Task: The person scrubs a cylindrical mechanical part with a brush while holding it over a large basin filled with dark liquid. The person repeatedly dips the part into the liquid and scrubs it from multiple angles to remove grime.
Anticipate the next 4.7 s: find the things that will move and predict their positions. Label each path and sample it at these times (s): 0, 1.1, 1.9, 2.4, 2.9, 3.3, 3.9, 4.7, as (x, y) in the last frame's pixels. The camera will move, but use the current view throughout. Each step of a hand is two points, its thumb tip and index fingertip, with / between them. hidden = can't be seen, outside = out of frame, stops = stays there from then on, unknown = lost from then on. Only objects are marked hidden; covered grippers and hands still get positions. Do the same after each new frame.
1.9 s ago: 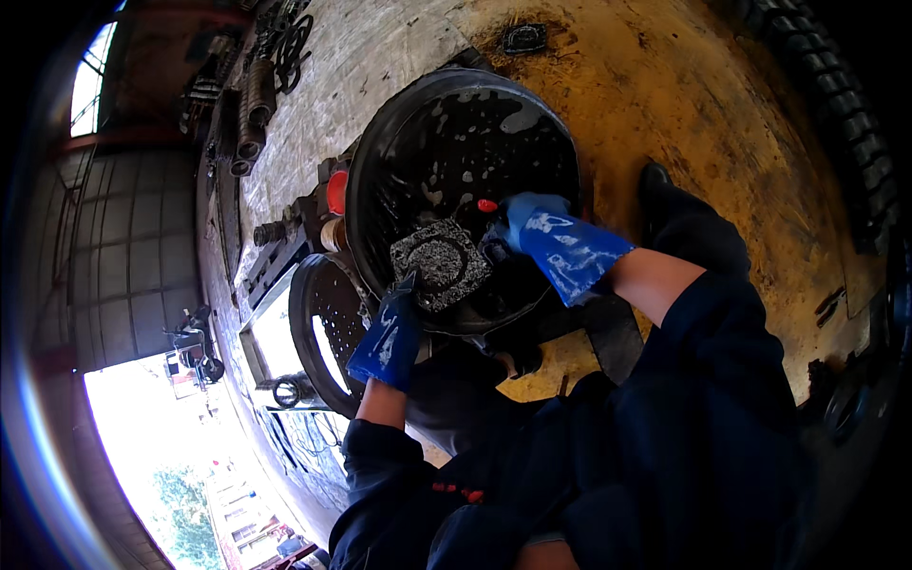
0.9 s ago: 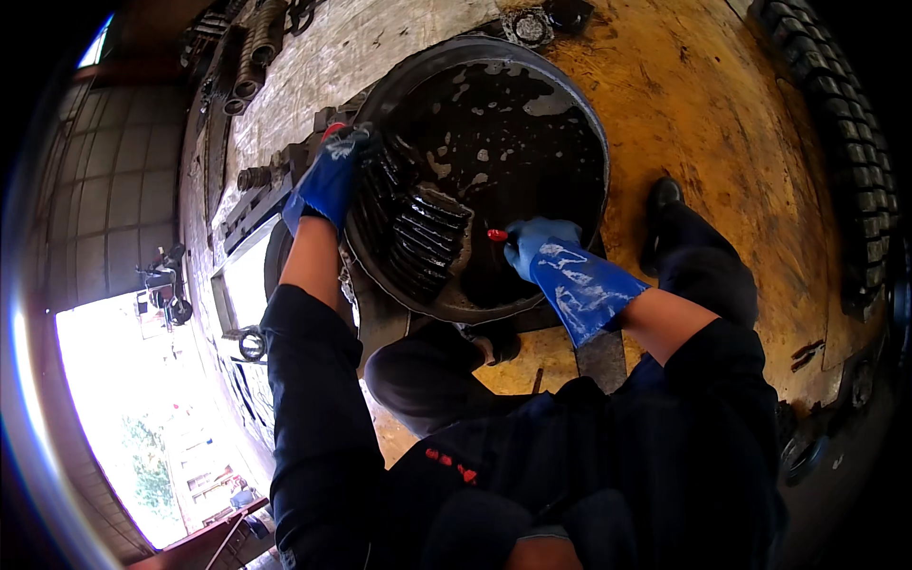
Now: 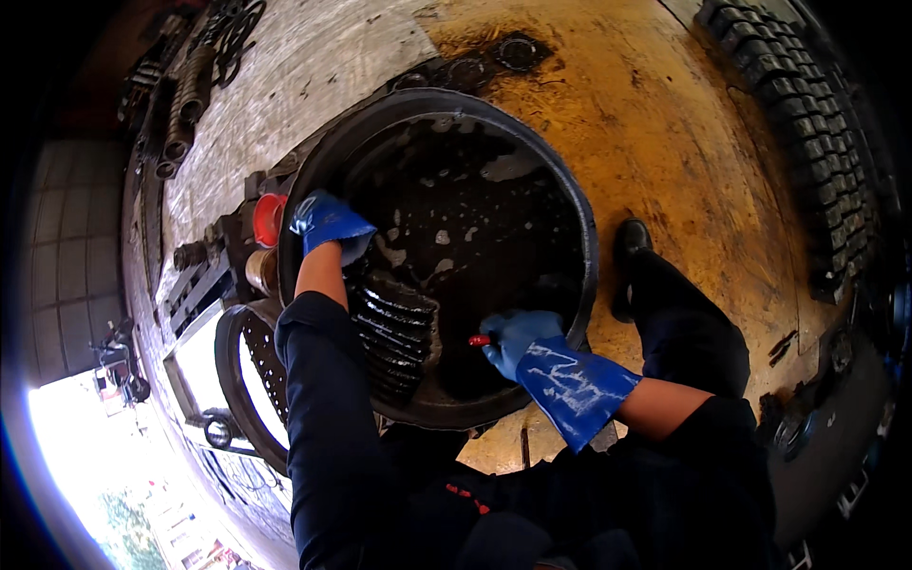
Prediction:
red-tipped brush: (484, 341) (459, 322) (458, 290) (504, 255) (448, 266) (502, 243) (373, 327) (469, 269)
square metal part with round boss: hidden hidden (368, 349) (402, 325) (401, 319) (399, 320) (375, 349) (383, 323)
left hand: (347, 204)/(330, 204) (362, 191)/(355, 184) (344, 365)/(357, 322) (377, 338)/(371, 317) (412, 335)/(410, 319) (382, 346)/(378, 319) (365, 366)/(363, 332) (363, 360)/(365, 329)
right hand: (496, 342)/(495, 332) (489, 331)/(484, 325) (446, 303)/(440, 288) (490, 261)/(501, 258) (433, 286)/(444, 262) (476, 256)/(485, 248) (366, 338)/(362, 329) (450, 284)/(452, 272)

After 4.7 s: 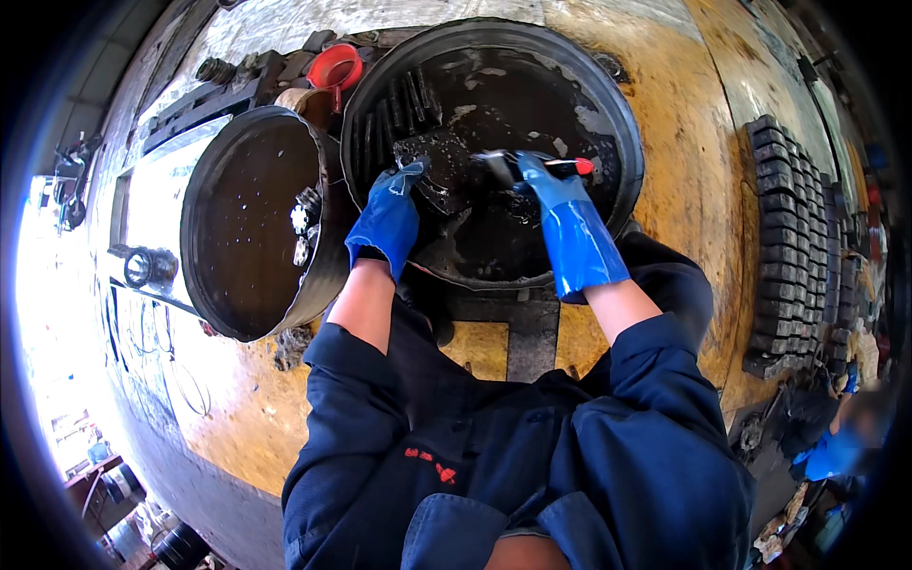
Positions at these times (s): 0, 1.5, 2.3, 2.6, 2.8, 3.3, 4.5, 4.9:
red-tipped brush: (530, 168) (483, 176) (518, 155) (481, 123) (476, 137) (552, 179) (540, 193) (514, 149)
square metal part with round boss: (439, 170) (440, 160) (430, 161) (425, 153) (421, 162) (427, 162) (426, 167) (419, 167)
left hand: (397, 196)/(417, 168) (421, 142)/(433, 125) (416, 143)/(429, 138) (407, 143)/(422, 138) (409, 135)/(427, 133) (398, 134)/(420, 135) (376, 146)/(398, 140) (369, 146)/(390, 145)
right hand: (511, 170)/(511, 166) (464, 185)/(459, 191) (501, 157)/(500, 157) (468, 123)/(467, 136) (478, 124)/(467, 135) (535, 169)/(541, 175) (526, 189)/(532, 189) (513, 142)/(508, 141)

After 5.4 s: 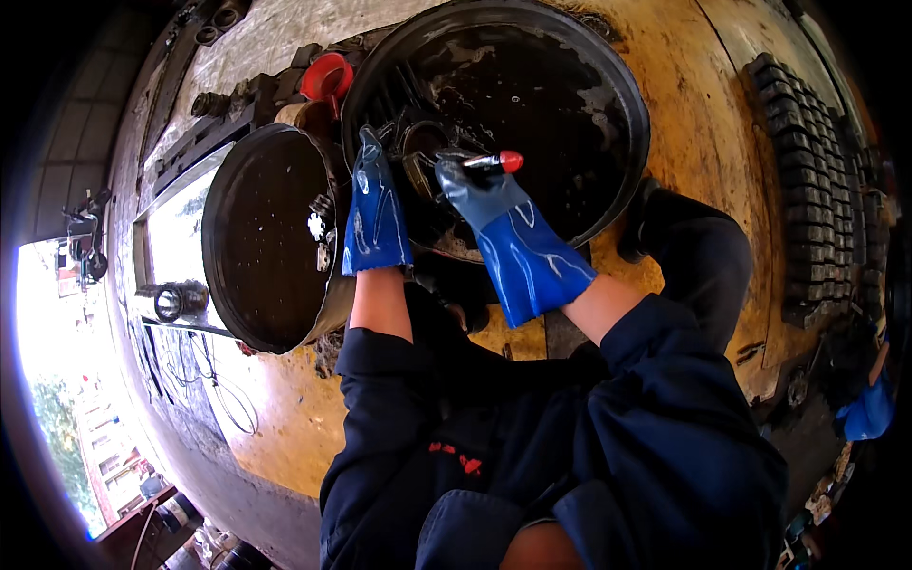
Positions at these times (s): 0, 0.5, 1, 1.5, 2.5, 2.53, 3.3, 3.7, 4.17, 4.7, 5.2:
red-tipped brush: (470, 164) (505, 182) (480, 144) (482, 160) (477, 108) (482, 113) (552, 156) (465, 155) (551, 153) (473, 152) (462, 153)
right hand: (443, 174)/(443, 164) (500, 191)/(504, 174) (472, 137)/(474, 142) (468, 164)/(470, 158) (483, 138)/(486, 137) (485, 142)/(488, 141) (531, 157)/(538, 155) (462, 148)/(444, 135) (528, 147)/(533, 151) (476, 137)/(470, 137) (457, 150)/(449, 147)

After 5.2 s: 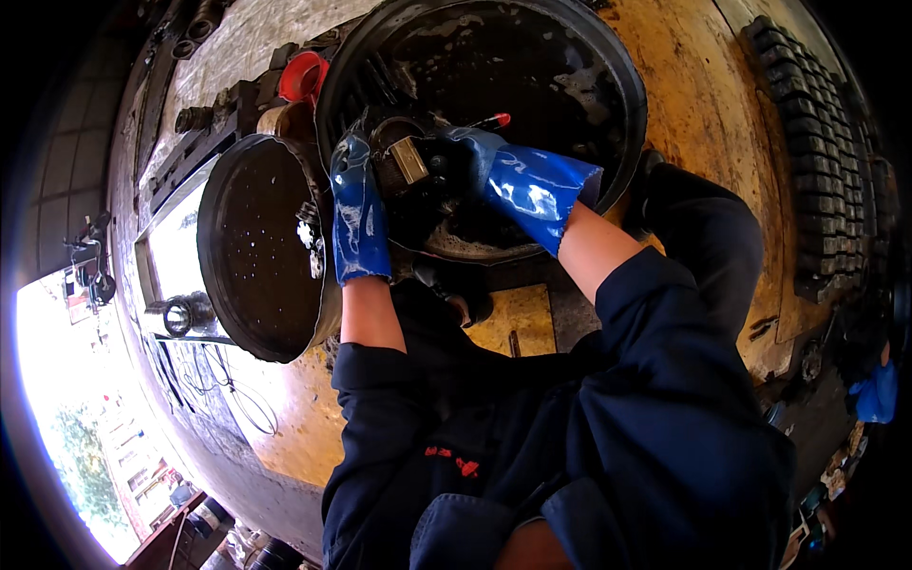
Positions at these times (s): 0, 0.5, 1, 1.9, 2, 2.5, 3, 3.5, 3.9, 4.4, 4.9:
red-tipped brush: (445, 144) (425, 146) (537, 115) (508, 137) (475, 127) (534, 151) (498, 139) (540, 116) (516, 97) (464, 125) (496, 122)
square metal part with round boss: hidden hidden hidden hidden hidden hidden hidden (409, 151) (406, 146) (371, 169) (417, 163)
right hand: (438, 142)/(430, 139) (437, 158)/(433, 145) (507, 119)/(508, 120) (482, 140)/(485, 133) (451, 132)/(451, 118) (517, 155)/(524, 150) (473, 144)/(467, 137) (520, 130)/(524, 126) (503, 102)/(505, 112) (461, 139)/(451, 118) (499, 134)/(502, 124)

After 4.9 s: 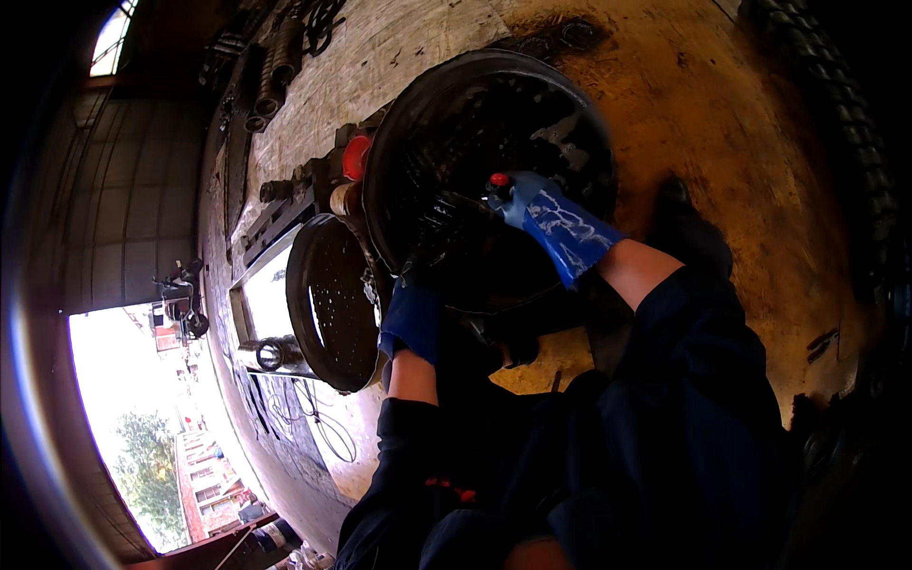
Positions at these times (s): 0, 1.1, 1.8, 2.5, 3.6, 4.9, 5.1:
red-tipped brush: (493, 192) (519, 193) (521, 192) (515, 196) (512, 239) (521, 264) (518, 262)
square metal part with round boss: (428, 239) (412, 253) (411, 243) (414, 249) (550, 44) stops
left hand: (438, 284)/(433, 263) (392, 264)/(398, 252) (402, 264)/(402, 251) (398, 273)/(396, 253) (380, 137)/(391, 125) (425, 148)/(413, 139) (434, 141)/(424, 136)
right hand: (495, 202)/(501, 192) (534, 214)/(535, 202) (541, 214)/(540, 202) (536, 214)/(535, 203) (527, 239)/(530, 237) (535, 263)/(530, 258) (531, 265)/(532, 256)

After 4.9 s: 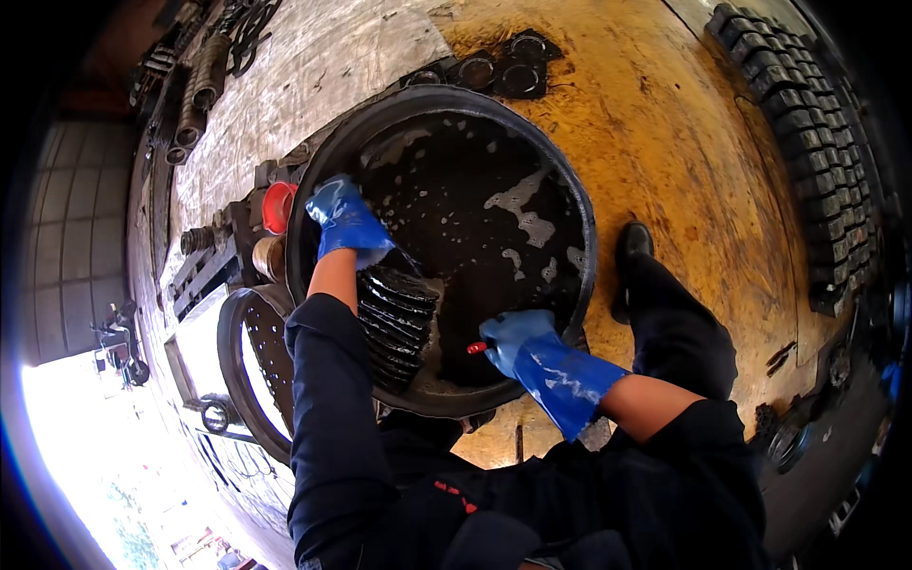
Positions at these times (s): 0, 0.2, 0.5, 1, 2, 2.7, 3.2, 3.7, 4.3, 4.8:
red-tipped brush: (483, 346) (479, 343) (478, 347) (492, 233) (485, 260) (490, 282) (518, 272) (530, 245) (488, 281) (530, 228)
square metal part with round boss: hidden hidden hidden (384, 247) (425, 309) (467, 327) (468, 321) (438, 327) (421, 328) (454, 310)
left hand: (359, 201)/(345, 189) (370, 192)/(358, 185) (376, 210)/(362, 198) (341, 265)/(342, 250) (434, 338)/(439, 325) (439, 354)/(442, 338) (448, 349)/(452, 325) (425, 354)/(415, 318) (424, 334)/(420, 305) (459, 329)/(452, 309)
right hand: (499, 346)/(492, 338) (494, 346)/(494, 335) (499, 343)/(495, 339) (477, 235)/(479, 236) (469, 273)/(472, 266) (472, 290)/(491, 299) (497, 298)/(509, 293) (506, 253)/(517, 258) (477, 279)/(475, 271) (518, 231)/(526, 234)

